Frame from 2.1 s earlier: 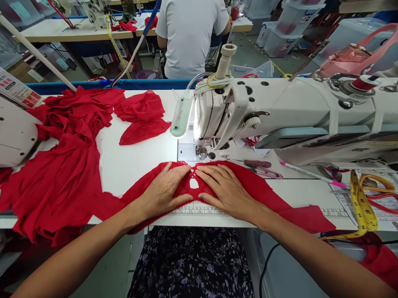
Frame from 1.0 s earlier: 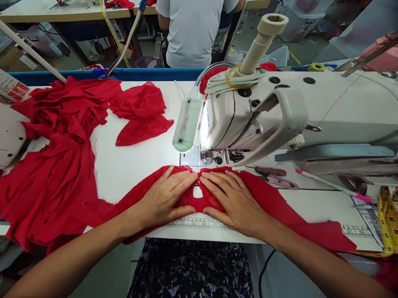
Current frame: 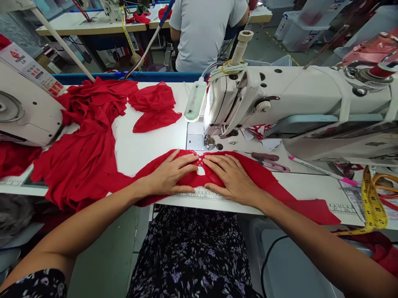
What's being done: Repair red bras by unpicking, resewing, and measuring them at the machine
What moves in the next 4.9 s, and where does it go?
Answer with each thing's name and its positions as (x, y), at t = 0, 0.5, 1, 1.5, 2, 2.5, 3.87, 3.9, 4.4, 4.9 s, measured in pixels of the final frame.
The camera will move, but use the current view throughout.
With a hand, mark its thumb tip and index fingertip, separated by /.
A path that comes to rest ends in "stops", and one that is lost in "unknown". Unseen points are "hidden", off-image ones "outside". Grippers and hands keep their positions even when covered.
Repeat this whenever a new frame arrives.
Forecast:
red bra with keyhole center: (201, 180) (200, 181) (201, 181) (202, 181) (202, 180) (209, 185) (211, 187) (211, 187) (209, 184) (209, 188)
pink thread snips: (271, 166) (271, 166) (271, 166) (271, 166) (271, 166) (271, 166) (271, 166) (271, 166) (267, 164) (225, 195)
left hand: (195, 191)/(199, 170) (190, 217)/(194, 190) (191, 218)/(200, 210) (208, 210)/(211, 191) (208, 214)/(213, 203) (214, 186)/(213, 188) (217, 192)/(214, 202) (216, 192)/(214, 200) (211, 188)/(213, 190) (214, 192)/(215, 193)
right hand: (206, 184)/(201, 161) (207, 186)/(202, 164) (236, 208)/(226, 197) (223, 187)/(214, 184) (220, 194)/(218, 185) (233, 199)/(227, 190) (232, 182)/(230, 186) (237, 180)/(234, 183) (273, 168)/(266, 163) (227, 204)/(231, 198)

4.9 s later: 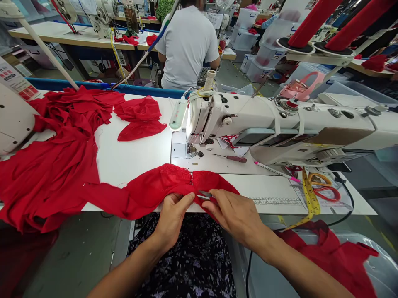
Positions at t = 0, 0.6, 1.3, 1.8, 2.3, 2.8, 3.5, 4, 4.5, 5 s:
red bra with keyhole center: (192, 189) (191, 189) (194, 189) (191, 184) (190, 184) stops
pink thread snips: (206, 196) (206, 194) (234, 164) (239, 166) stops
yellow and white measuring tape: (312, 202) (312, 202) (312, 202) (312, 202) (312, 202) (312, 202) (312, 202) (297, 220) (272, 249) (213, 226)
left hand: (196, 192)/(197, 193) (196, 192)/(198, 195) (191, 202)/(194, 205) (184, 193)/(184, 170) (187, 182)/(188, 163) (186, 182)/(186, 159) (209, 249)/(229, 249) (217, 253)/(233, 254) (246, 273)/(244, 284) (199, 227)/(195, 240)
right hand: (207, 202)/(210, 197) (202, 198)/(213, 200) (231, 175)/(231, 163) (226, 206)/(217, 181) (198, 185)/(194, 168) (199, 188)/(194, 165) (229, 222)/(225, 214) unknown

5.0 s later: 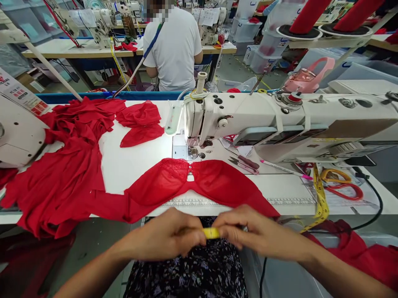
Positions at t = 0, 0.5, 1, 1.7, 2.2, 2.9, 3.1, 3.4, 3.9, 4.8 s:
yellow and white measuring tape: (211, 233) (196, 184) (202, 181) (195, 183) stops
left hand: (199, 233)/(196, 246) (186, 185)/(183, 188) (185, 191)/(185, 188) (184, 192)/(185, 189) (182, 192)/(189, 183) (183, 193)/(190, 182) (183, 193)/(190, 182) (184, 193)/(190, 182) (184, 192)/(190, 182) (179, 193)/(189, 182)
right hand: (225, 229)/(220, 233) (202, 182)/(213, 193) (207, 180)/(202, 184) stops

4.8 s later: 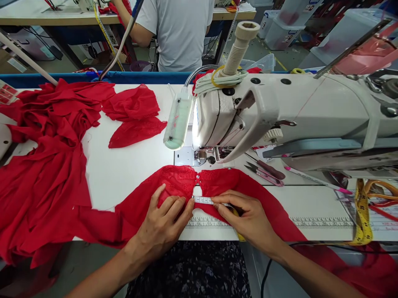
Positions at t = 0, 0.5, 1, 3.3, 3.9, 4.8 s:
red bra with keyhole center: (198, 198) (198, 198) (198, 198) hidden outside outside
yellow and white measuring tape: (205, 200) (204, 201) (204, 199) (353, 232) stops

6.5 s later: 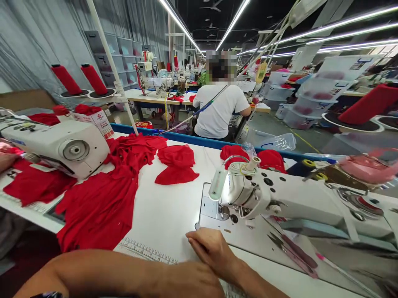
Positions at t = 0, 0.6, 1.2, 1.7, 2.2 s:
red fabric cup piece: (176, 176) (182, 176) (179, 177) (184, 209) (176, 227)
left hand: outside (190, 163)/(187, 162) (185, 181)/(183, 179) (183, 190)/(185, 192) (197, 214)/(191, 212)
right hand: (195, 242)/(192, 247) (199, 240)/(193, 243) (198, 240)/(192, 244) (205, 224)/(197, 218) (218, 251)/(207, 249)

